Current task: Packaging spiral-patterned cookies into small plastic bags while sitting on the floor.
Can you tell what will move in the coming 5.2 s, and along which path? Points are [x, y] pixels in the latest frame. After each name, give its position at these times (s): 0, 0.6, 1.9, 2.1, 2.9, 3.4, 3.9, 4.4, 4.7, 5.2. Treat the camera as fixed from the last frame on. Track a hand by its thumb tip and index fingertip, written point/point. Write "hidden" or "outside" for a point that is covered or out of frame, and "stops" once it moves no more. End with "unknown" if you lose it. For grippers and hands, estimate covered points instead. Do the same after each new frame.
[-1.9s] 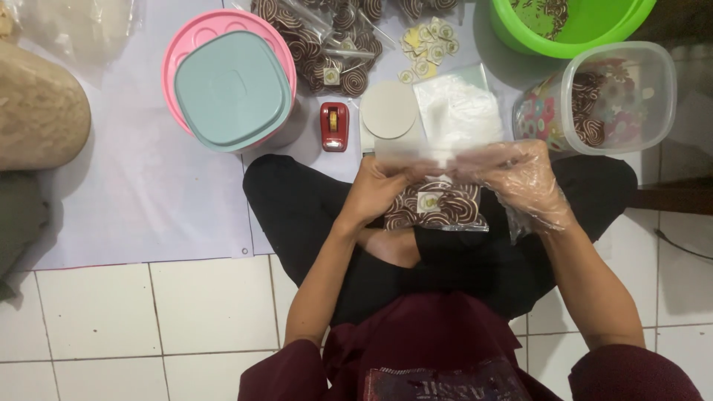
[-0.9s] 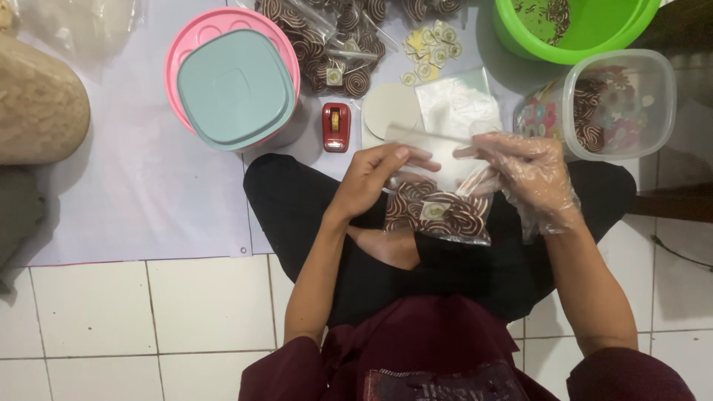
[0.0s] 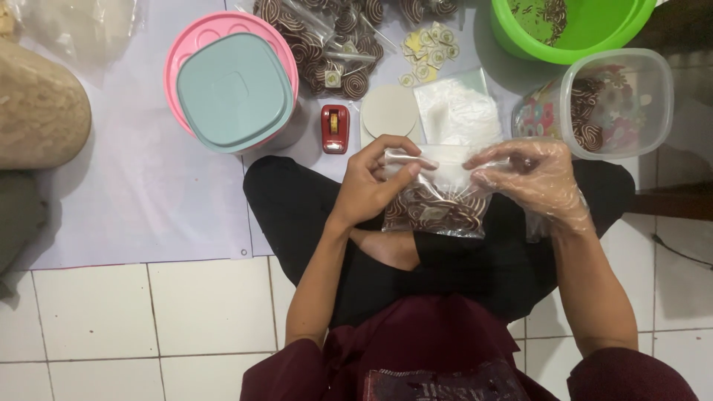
clear plastic bag of spiral cookies: [437, 198] [442, 198] [434, 181] [430, 178] [427, 195] [423, 188] [428, 186] [430, 194] [421, 208] [415, 206]
left hand: [424, 168]/[423, 148] [417, 165]/[428, 154] [435, 162]/[428, 144] [438, 166]/[431, 147] [434, 169]/[423, 124] [421, 161]/[414, 126] [427, 162]/[423, 139] [416, 160]/[425, 143] [426, 185]/[423, 154] [426, 180]/[420, 173]
right hand: [469, 185]/[476, 164] [493, 171]/[485, 152] [453, 156]/[447, 145] [447, 157]/[442, 148] [452, 166]/[444, 163] [442, 170]/[427, 168] [438, 164]/[460, 146] [445, 156]/[444, 149] [439, 174]/[436, 164] [435, 177]/[432, 174]

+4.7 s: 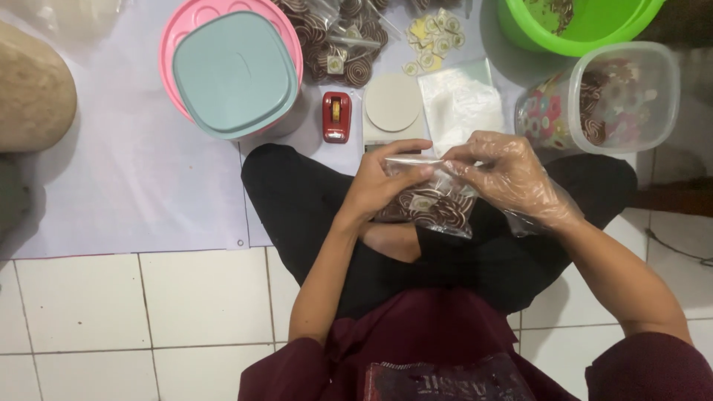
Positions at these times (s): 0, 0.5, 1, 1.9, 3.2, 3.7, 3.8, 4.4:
clear plastic bag of spiral cookies: [430, 200] [423, 199] [425, 193] [394, 205] [396, 188] [371, 195] [362, 187] [353, 180]
left hand: [437, 178]/[432, 146] [435, 173]/[428, 166] [426, 171]/[424, 163] [388, 181]/[387, 171] [400, 179]/[397, 165] [368, 176]/[367, 169] [356, 161]/[354, 157] [333, 127]/[331, 132]
right hand: [450, 166]/[447, 157] [445, 170]/[442, 166] [435, 171]/[435, 163] [405, 185]/[390, 172] [404, 173]/[406, 169] [366, 170]/[369, 170] [356, 164]/[357, 163] [346, 164]/[342, 163]

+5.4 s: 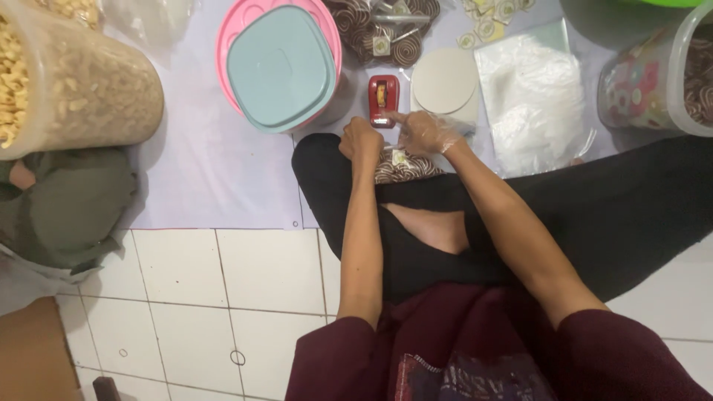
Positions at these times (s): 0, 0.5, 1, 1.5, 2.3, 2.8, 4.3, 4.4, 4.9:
clear plastic bag of spiral cookies: [403, 165] [417, 161] [421, 161] [425, 166] [432, 164] [435, 160] [448, 202] [452, 203] [456, 194]
left hand: [370, 139]/[366, 133] [416, 154]/[415, 155] [413, 150]/[413, 154] [425, 158]/[384, 154] [423, 158]/[417, 152] [427, 149]/[420, 148] [422, 178]/[434, 171] [421, 179]/[432, 178] [423, 183]/[438, 182]
right hand: [400, 144]/[386, 124] [421, 140]/[418, 136] [417, 146]/[417, 140] [422, 155]/[423, 148] [429, 157]/[433, 150] [435, 159]/[431, 145] [473, 177]/[458, 170] [473, 181]/[462, 174] [467, 179]/[467, 170]

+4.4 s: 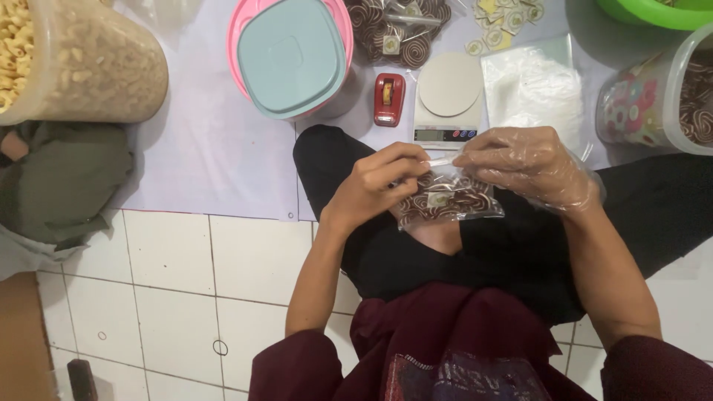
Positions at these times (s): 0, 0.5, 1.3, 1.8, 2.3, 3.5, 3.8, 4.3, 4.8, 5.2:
clear plastic bag of spiral cookies: [446, 196] [450, 187] [450, 183] [431, 194] [416, 191] [411, 163] [411, 169] [417, 169] [425, 165] [421, 163]
left hand: [417, 171]/[428, 171] [419, 175]/[433, 174] [443, 176]/[443, 163] [432, 186]/[431, 184] [436, 201]/[430, 177] [404, 173]/[396, 129] [409, 151]/[404, 141] [411, 155]/[400, 144] [425, 155]/[418, 132] [418, 147]/[404, 122]
right hand: [468, 175]/[457, 168] [462, 173]/[463, 163] [468, 162]/[456, 162] [433, 183]/[435, 186] [427, 179]/[429, 178] [421, 145]/[419, 143] [409, 149]/[409, 144] [418, 147]/[419, 141] [421, 145]/[419, 139] [418, 142]/[419, 133]

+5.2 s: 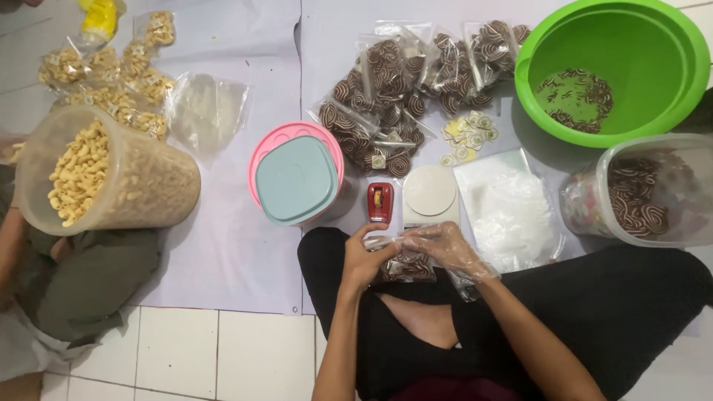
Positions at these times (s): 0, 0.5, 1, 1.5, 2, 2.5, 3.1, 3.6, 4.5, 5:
left hand: [402, 248]/[389, 226] [397, 243]/[384, 221] [377, 208]/[379, 215] [381, 234]/[377, 239] [366, 232]/[361, 234] [403, 246]/[403, 245] [396, 241]/[395, 244] [394, 244]/[386, 253] [399, 261]/[390, 244] [397, 255]/[389, 239]
right hand: [399, 245]/[400, 237] [401, 238]/[397, 230] [392, 244]/[387, 242] [393, 245]/[390, 246] [395, 245]/[390, 245] [402, 235]/[400, 233] [397, 237]/[395, 240] [392, 244]/[389, 245] [402, 245]/[412, 233] [406, 251]/[406, 257]

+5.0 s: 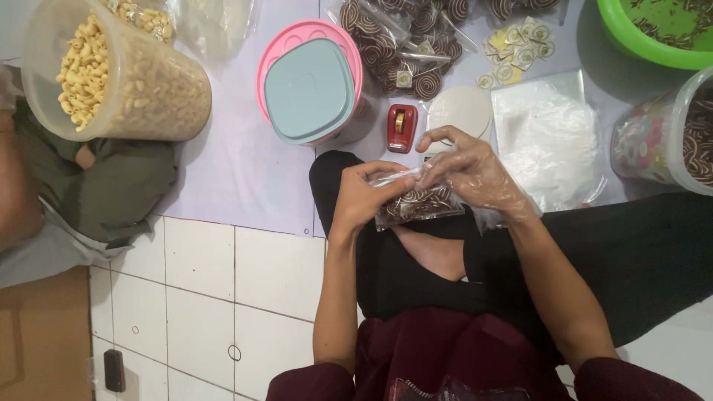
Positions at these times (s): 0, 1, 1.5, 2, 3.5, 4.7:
clear plastic bag of spiral cookies: [418, 200] [429, 185] [427, 189] [427, 180] [428, 114] [376, 49]
left hand: [414, 184]/[407, 167] [423, 177]/[425, 183] [431, 185]/[423, 167] [423, 170]/[416, 159] [372, 155]/[353, 131] [368, 168]/[366, 162]
right hand: [425, 180]/[424, 186] [423, 186]/[417, 181] [422, 172]/[430, 172] [429, 185]/[430, 163] [414, 132]/[419, 101] [381, 64]/[376, 25]

